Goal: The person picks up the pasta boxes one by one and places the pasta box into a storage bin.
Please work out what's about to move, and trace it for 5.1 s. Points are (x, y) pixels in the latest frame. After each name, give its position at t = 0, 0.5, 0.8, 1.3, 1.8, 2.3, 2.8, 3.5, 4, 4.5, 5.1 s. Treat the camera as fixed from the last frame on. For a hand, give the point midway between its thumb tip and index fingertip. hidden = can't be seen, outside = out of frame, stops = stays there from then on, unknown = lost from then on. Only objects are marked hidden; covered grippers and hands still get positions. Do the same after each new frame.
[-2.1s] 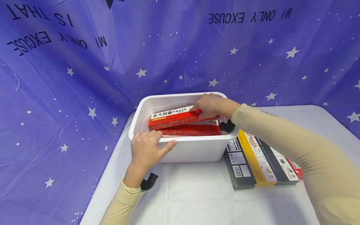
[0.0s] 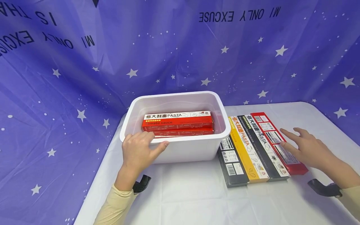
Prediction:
red pasta box with white labels: (276, 141) (276, 141) (276, 141) (281, 138) (283, 137) (284, 137) (284, 136) (280, 120) (265, 104) (241, 88) (201, 95)
right hand: (281, 137) (282, 148) (280, 150) (288, 149) (292, 149) (295, 148) (296, 145) (293, 127) (281, 110) (258, 92) (220, 96)

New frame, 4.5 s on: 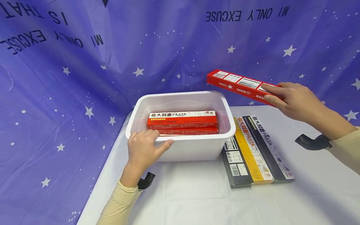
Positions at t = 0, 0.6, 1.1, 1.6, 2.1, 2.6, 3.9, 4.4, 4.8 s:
red pasta box with white labels: (247, 88) (207, 94) (184, 103) (176, 107) (177, 108) (178, 109) (182, 113) stops
right hand: (264, 92) (225, 95) (197, 102) (186, 105) (189, 107) (192, 107) (246, 110) (266, 131) (270, 143)

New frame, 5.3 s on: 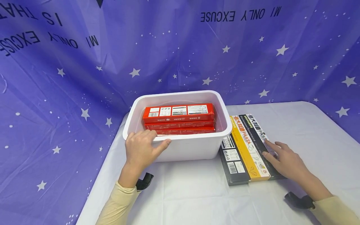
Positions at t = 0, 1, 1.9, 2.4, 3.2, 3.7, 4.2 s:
black pasta box with white title stripe: (262, 144) (261, 143) (271, 137) (272, 137) (268, 125) (252, 104) (226, 96)
right hand: (264, 148) (262, 149) (277, 147) (277, 147) (278, 138) (267, 117) (241, 107)

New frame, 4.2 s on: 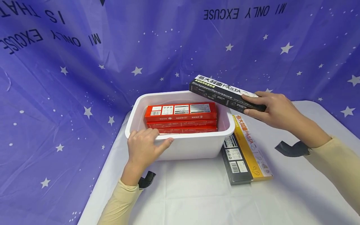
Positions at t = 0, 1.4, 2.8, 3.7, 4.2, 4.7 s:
black pasta box with white title stripe: (229, 95) (178, 125) (181, 131) hidden hidden hidden
right hand: (244, 106) (187, 129) (187, 137) (188, 134) (200, 121) (247, 124)

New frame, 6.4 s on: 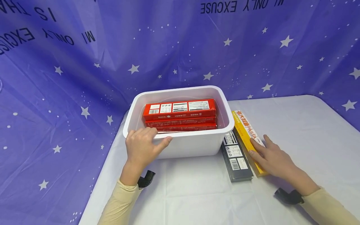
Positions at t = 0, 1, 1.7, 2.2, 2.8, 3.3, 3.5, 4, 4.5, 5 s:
yellow pasta box: (250, 140) (256, 129) (256, 129) (258, 120) (256, 96) (225, 92) (207, 97) (179, 113) (174, 121) (175, 123)
right hand: (250, 146) (262, 141) (263, 141) (268, 131) (270, 107) (240, 101) (223, 105) (193, 118) (187, 124) (185, 126)

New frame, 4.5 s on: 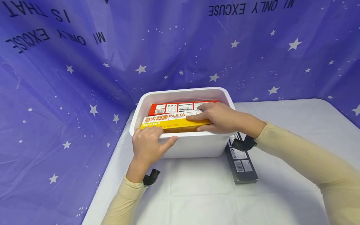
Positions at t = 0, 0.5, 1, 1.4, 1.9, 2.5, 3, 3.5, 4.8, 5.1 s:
yellow pasta box: (179, 121) (180, 123) (182, 126) (183, 127) (183, 127) (186, 130) stops
right hand: (192, 125) (190, 126) (188, 129) (191, 129) (191, 131) (192, 128) (191, 124) (220, 115) (236, 145) (236, 147)

